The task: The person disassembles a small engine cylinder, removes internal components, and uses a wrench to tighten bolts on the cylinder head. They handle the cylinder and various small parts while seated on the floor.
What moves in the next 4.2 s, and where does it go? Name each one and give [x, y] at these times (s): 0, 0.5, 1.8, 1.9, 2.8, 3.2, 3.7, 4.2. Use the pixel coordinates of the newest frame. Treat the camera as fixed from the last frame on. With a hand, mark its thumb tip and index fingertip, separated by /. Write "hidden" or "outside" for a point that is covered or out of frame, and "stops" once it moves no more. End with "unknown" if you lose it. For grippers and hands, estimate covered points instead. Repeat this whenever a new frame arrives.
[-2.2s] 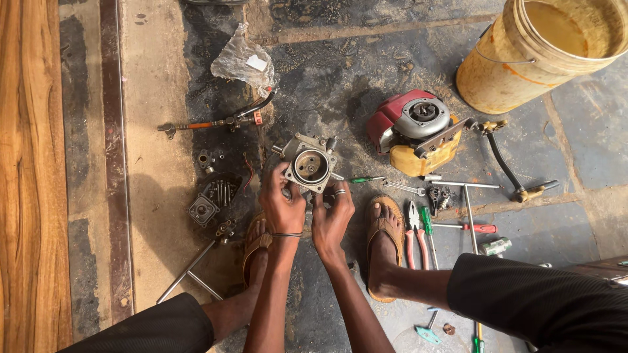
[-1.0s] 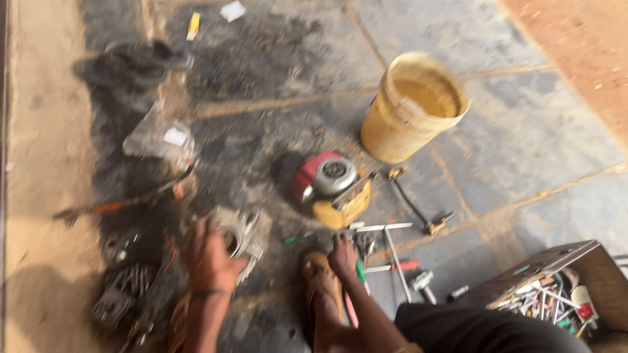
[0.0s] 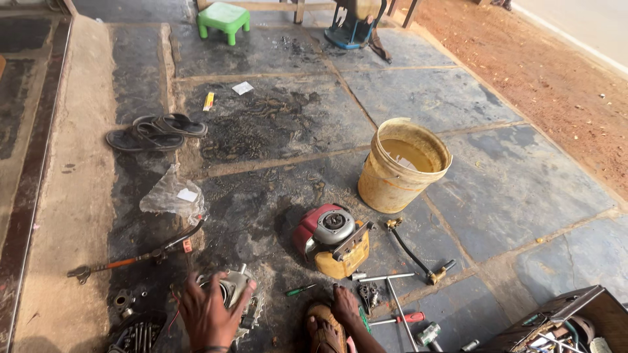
small steel wrench: hidden [301, 276] [284, 325] [281, 325] [264, 312] [263, 315] [249, 324] [284, 301]
left hand: [249, 286]/[221, 275] [229, 273]/[218, 273] [257, 295]/[242, 265] [259, 297]/[242, 266] [236, 300]/[218, 256] [240, 301]/[224, 254] [245, 289]/[227, 251] [243, 295]/[226, 251]
right hand: [332, 291]/[332, 287] [307, 284]/[301, 270] [291, 322]/[293, 324] [292, 324]/[294, 325] [270, 321]/[264, 328] [268, 329]/[265, 338] [247, 327]/[245, 326] [298, 305]/[298, 312]

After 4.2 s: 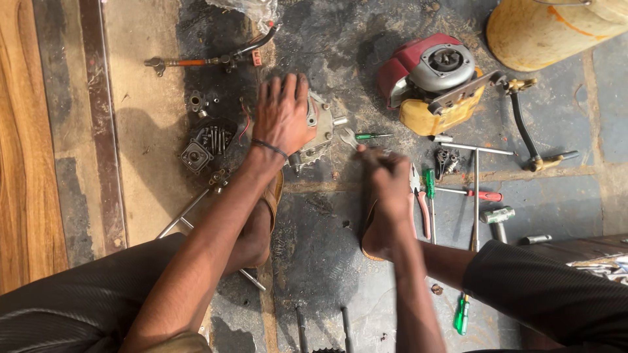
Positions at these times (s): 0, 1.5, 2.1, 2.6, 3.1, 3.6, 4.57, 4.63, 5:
grey metal engine cylinder block: [308, 126] [314, 127] [316, 125] [314, 124] [313, 122] [318, 123] stops
small steel wrench: [355, 143] [346, 144] [343, 148] [345, 148] [326, 155] [326, 147] [312, 168] [314, 175] [334, 158]
left hand: [310, 127]/[298, 75] [311, 124]/[305, 81] [317, 117]/[305, 81] [320, 110]/[307, 82] [336, 112]/[310, 74] [337, 117]/[320, 72] [332, 105]/[317, 71] stops
right hand: [368, 152]/[366, 158] [349, 146]/[359, 143] [348, 147]/[355, 152] [350, 150]/[364, 158] [330, 155]/[339, 156] [326, 147]/[340, 140] [307, 179]/[310, 181] [311, 186]/[313, 188] [339, 162]/[342, 179]

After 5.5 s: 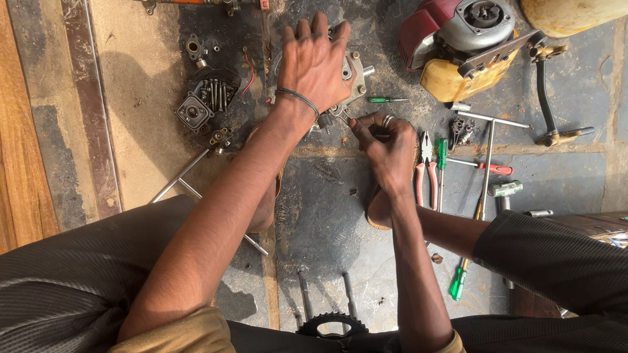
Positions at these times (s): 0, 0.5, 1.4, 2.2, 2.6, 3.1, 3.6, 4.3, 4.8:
grey metal engine cylinder block: [334, 78] [334, 79] [333, 81] [331, 80] [331, 79] [330, 83] [329, 86] [314, 78] [327, 80]
small steel wrench: [346, 119] [339, 124] [344, 127] [349, 122] [344, 123] [340, 126] [334, 132] [351, 135] [362, 137]
left hand: [347, 63]/[335, 27] [329, 67]/[330, 32] [341, 74]/[339, 30] [336, 75]/[331, 27] [331, 64]/[321, 30] [331, 61]/[324, 36] [334, 61]/[327, 37] [375, 76]/[350, 42] [380, 97]/[370, 67]
right hand: [353, 123]/[357, 126] [344, 130]/[337, 142] [351, 133]/[350, 131] [353, 127]/[353, 124] [348, 127]/[342, 138] [345, 128]/[343, 144] [341, 135]/[334, 149] [265, 143]/[274, 127] [370, 146]/[366, 144]

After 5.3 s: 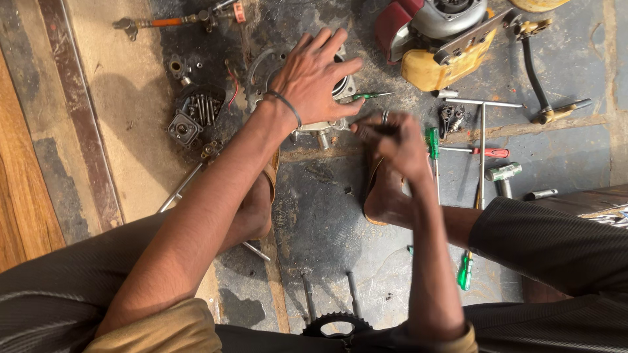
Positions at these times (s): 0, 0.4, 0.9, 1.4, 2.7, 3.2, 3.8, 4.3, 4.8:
small steel wrench: [348, 126] [342, 125] [336, 135] [331, 133] [352, 119] [344, 121] [344, 124] [342, 124] [327, 120]
left hand: [360, 107]/[355, 63] [348, 97]/[356, 44] [341, 86]/[343, 40] [344, 94]/[355, 40] [354, 90]/[351, 43] [341, 88]/[334, 33] [342, 84]/[336, 36] [341, 75]/[341, 60] [347, 79]/[347, 24]
right hand: [363, 132]/[355, 128] [349, 130]/[357, 131] [338, 139]/[336, 143] [332, 139]/[326, 144] [361, 120]/[358, 119] [351, 123]/[353, 114] [347, 127]/[362, 128] [345, 125]/[358, 126] [329, 118]/[342, 126]

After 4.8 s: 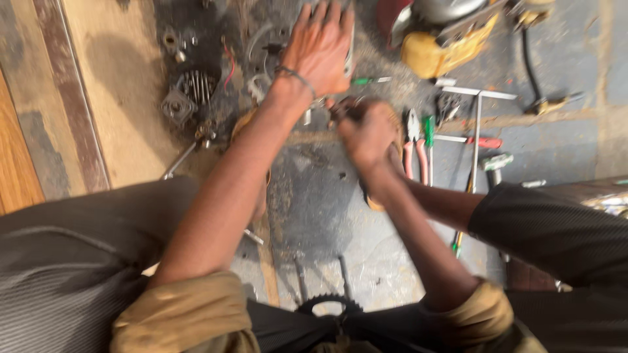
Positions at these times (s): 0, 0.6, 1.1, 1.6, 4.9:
small steel wrench: [325, 103] [275, 114] [311, 99] hidden [310, 102]
left hand: [346, 62]/[348, 4] [349, 24]/[327, 37] [343, 33]/[325, 37] [341, 74]/[331, 46] [331, 28]/[309, 35]
right hand: [327, 101]/[339, 110] [277, 112]/[274, 112] [320, 107]/[318, 97] [331, 97]/[328, 100] [312, 107]/[312, 111]

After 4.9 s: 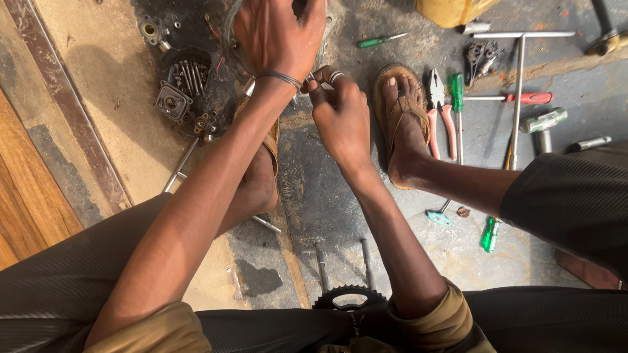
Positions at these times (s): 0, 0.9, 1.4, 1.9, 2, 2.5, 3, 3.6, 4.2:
grey metal engine cylinder block: [282, 34] hidden hidden [284, 42] [284, 41] [291, 44] [296, 37] [285, 39] [283, 31]
small steel wrench: [310, 79] [291, 106] [316, 80] [311, 79] [309, 80] hidden hidden hidden [289, 88]
right hand: [312, 85]/[313, 89] [290, 119]/[294, 104] [321, 90]/[318, 74] [311, 81]/[310, 70] [309, 81]/[312, 73] [296, 99]/[306, 87] [296, 100]/[287, 97] [237, 132]/[257, 109] [302, 107]/[297, 98]

